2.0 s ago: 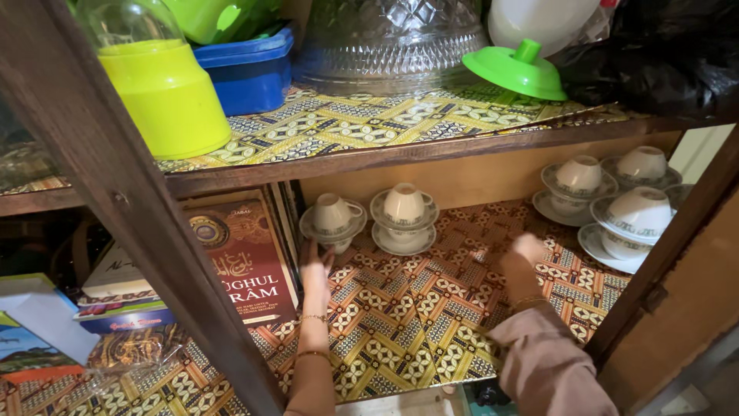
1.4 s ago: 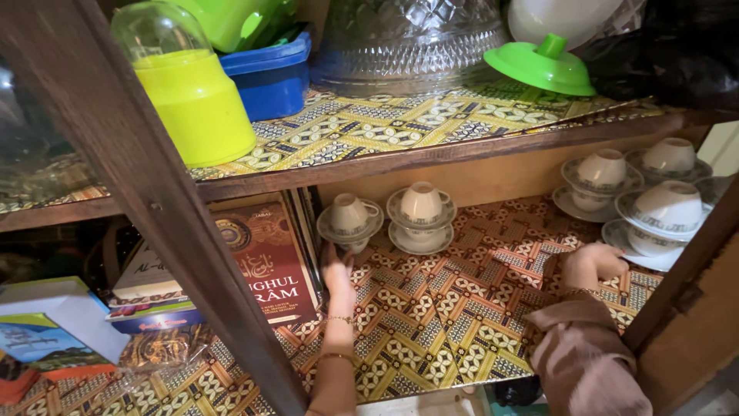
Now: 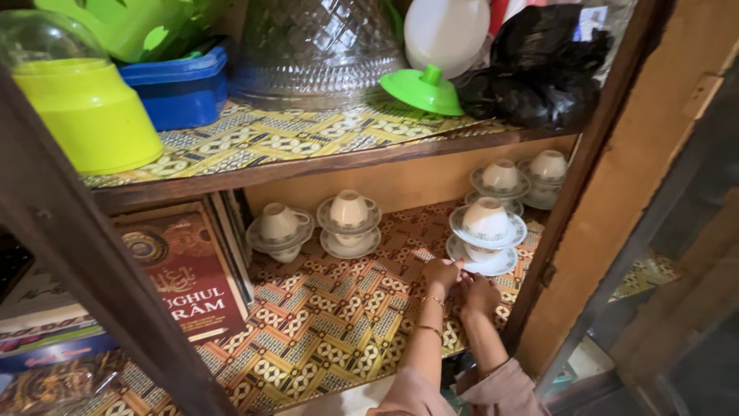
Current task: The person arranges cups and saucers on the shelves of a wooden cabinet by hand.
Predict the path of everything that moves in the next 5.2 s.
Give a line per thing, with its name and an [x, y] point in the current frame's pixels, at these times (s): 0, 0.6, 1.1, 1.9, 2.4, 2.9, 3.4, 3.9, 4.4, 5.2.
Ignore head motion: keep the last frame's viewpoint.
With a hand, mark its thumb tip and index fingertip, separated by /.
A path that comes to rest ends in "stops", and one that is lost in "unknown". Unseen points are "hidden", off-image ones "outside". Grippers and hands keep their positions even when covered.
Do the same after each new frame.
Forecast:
stack of white cups and saucers: [485, 237] [469, 246] [422, 265] [279, 286] [258, 283] [252, 291] [242, 282] [243, 285] [255, 294] [258, 283]
left hand: [464, 260]/[464, 271] [442, 269]/[440, 273] [391, 293]/[393, 298] [251, 316]/[251, 321] [229, 296]/[215, 290] [224, 304]/[210, 289] [265, 300]/[187, 280] [264, 300]/[190, 283] [275, 318]/[209, 296] [317, 349]/[310, 334]
right hand: [477, 273]/[479, 268] [481, 279]/[501, 275] [443, 304]/[439, 292] [308, 318]/[305, 311] [286, 316]/[286, 303] [286, 327]/[289, 306] [292, 257]/[287, 243] [295, 261]/[290, 252] [352, 255]/[350, 239] [475, 208]/[479, 209]

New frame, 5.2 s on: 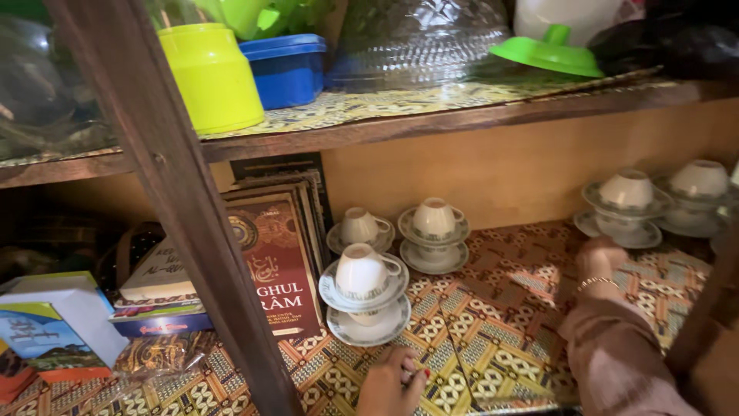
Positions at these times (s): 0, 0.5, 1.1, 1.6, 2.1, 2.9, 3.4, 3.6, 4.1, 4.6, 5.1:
stack of white cups and saucers: [622, 208] [594, 207] [564, 233] [530, 257] [508, 275] [477, 291] [471, 289] [466, 285] [466, 282] [463, 283] [451, 285]
left hand: [422, 375]/[414, 356] [419, 368]/[413, 353] [470, 338]/[459, 326] [489, 279]/[492, 289] [474, 296]/[473, 310] [453, 317]/[448, 316] [469, 321]/[436, 296] [484, 316]/[436, 280] [479, 309]/[437, 278] [441, 320]/[429, 307] [375, 317]/[340, 304]
right hand: [608, 228]/[612, 230] [601, 216]/[606, 218] [559, 253]/[559, 246] [523, 285]/[519, 279] [533, 301]/[527, 313] [506, 328]/[507, 327] [502, 299]/[504, 279] [495, 301]/[497, 277] [493, 311]/[492, 281] [517, 298]/[516, 275] [495, 286]/[488, 275]

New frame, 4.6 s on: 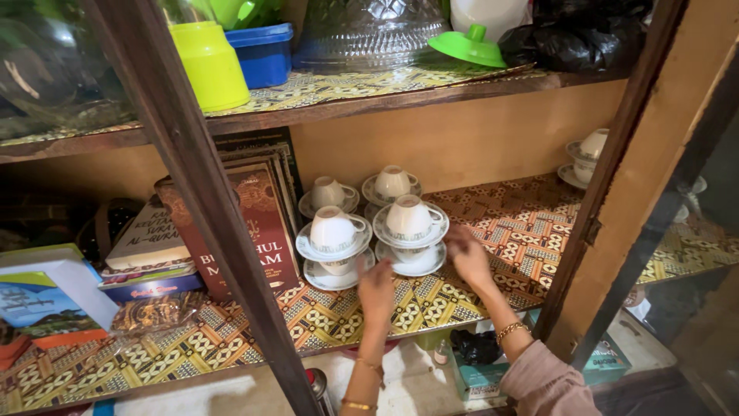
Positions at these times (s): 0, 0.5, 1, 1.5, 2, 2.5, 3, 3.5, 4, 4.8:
stack of white cups and saucers: [335, 247] [325, 251] [325, 252] [324, 247] [319, 245] [320, 245] [322, 244] [322, 240] [322, 240] [304, 241]
stack of white cups and saucers: [410, 235] [401, 237] [400, 236] [399, 233] [393, 233] [394, 233] [394, 232] [394, 228] [392, 229] [376, 232]
left hand: [393, 264]/[383, 256] [340, 262]/[308, 256] [340, 268]/[316, 258] [333, 293]/[340, 287] [330, 291]/[334, 286] [333, 289]/[335, 282] [324, 280]/[303, 281] [327, 277]/[323, 263] [328, 279]/[317, 267] [314, 308]/[302, 291]
right hand: [451, 244]/[451, 226] [434, 235]/[430, 227] [449, 233]/[441, 231] [429, 254]/[433, 251] [425, 253]/[426, 249] [428, 251]/[427, 249] [426, 254]/[428, 247] [427, 249]/[426, 243] [425, 249]/[426, 243] [436, 266]/[436, 257]

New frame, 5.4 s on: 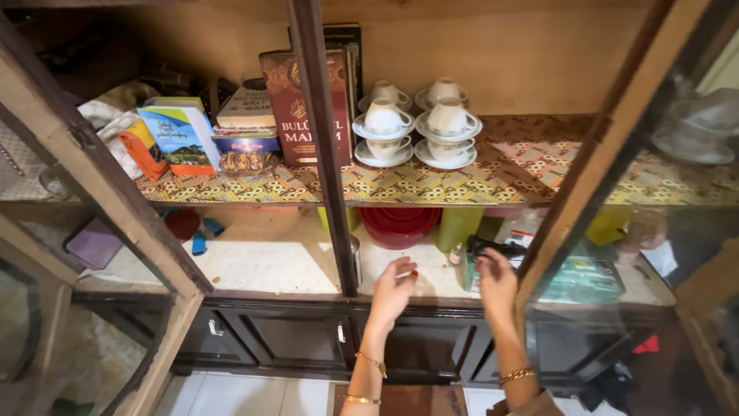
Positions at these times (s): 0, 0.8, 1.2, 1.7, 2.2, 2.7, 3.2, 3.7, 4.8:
stack of white cups and saucers: [702, 129] [702, 129] [702, 129] [702, 129] [702, 129] [702, 129] [702, 129] [714, 160] [606, 154]
wood-framed glass cabinet door: [652, 231] outside outside outside [423, 109] stops
left hand: [412, 276]/[409, 258] outside outside outside [715, 308]/[702, 286] [656, 230]/[644, 217] [671, 198]/[659, 194] [677, 186]/[676, 191] [567, 180]/[563, 186]
right hand: [482, 262]/[486, 250] [603, 387]/[613, 354] outside/[674, 394] [675, 403]/[670, 383] outside outside outside [723, 196]/[724, 199] [618, 185]/[610, 183]

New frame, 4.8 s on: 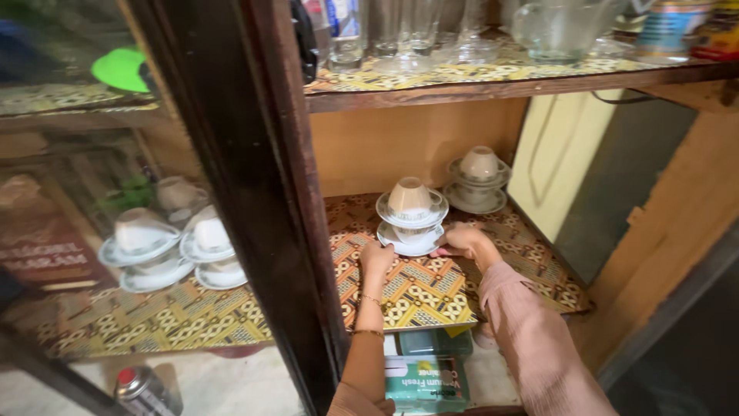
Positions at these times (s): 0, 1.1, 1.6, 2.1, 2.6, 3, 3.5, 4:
stack of white cups and saucers: [411, 216] [327, 166] [312, 159] [304, 154] [385, 162] stops
stack of white cups and saucers: [477, 179] [477, 179] [477, 179] [477, 179] [477, 179] [477, 179] [477, 179] [455, 182]
left hand: [391, 245]/[391, 251] [334, 216]/[303, 222] [318, 209]/[294, 212] [312, 213]/[294, 216] [344, 226]/[334, 224] [375, 232]/[368, 225] [399, 237]/[391, 229] [404, 238]/[401, 234]
right hand: [436, 243]/[431, 240] [344, 212]/[342, 213] [317, 206]/[320, 206] [305, 203]/[302, 206] [378, 204]/[374, 205] [468, 197]/[462, 201] [483, 200]/[484, 199] [464, 210]/[461, 213]

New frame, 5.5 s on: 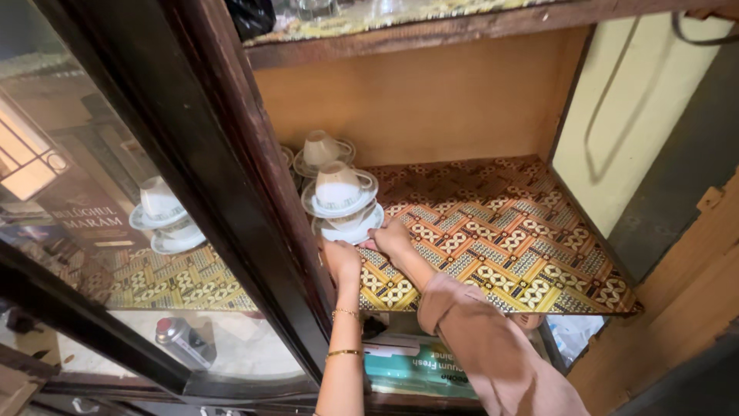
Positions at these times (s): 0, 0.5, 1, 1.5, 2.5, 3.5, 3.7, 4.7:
stack of white cups and saucers: [342, 203] [317, 203] [293, 206] [294, 210] [291, 222] [339, 211] [339, 211] hidden
left hand: [338, 241]/[320, 234] [319, 237]/[310, 231] [315, 235]/[316, 237] [315, 244]/[320, 236] [315, 250]/[296, 247] [362, 238]/[363, 232] [376, 231]/[378, 229] [305, 342]/[298, 320]
right hand: [368, 230]/[364, 225] [341, 231]/[338, 227] [319, 235]/[321, 238] [320, 234]/[320, 236] [331, 242]/[328, 242] [361, 232]/[354, 227] [376, 230]/[369, 224] [348, 315]/[342, 306]

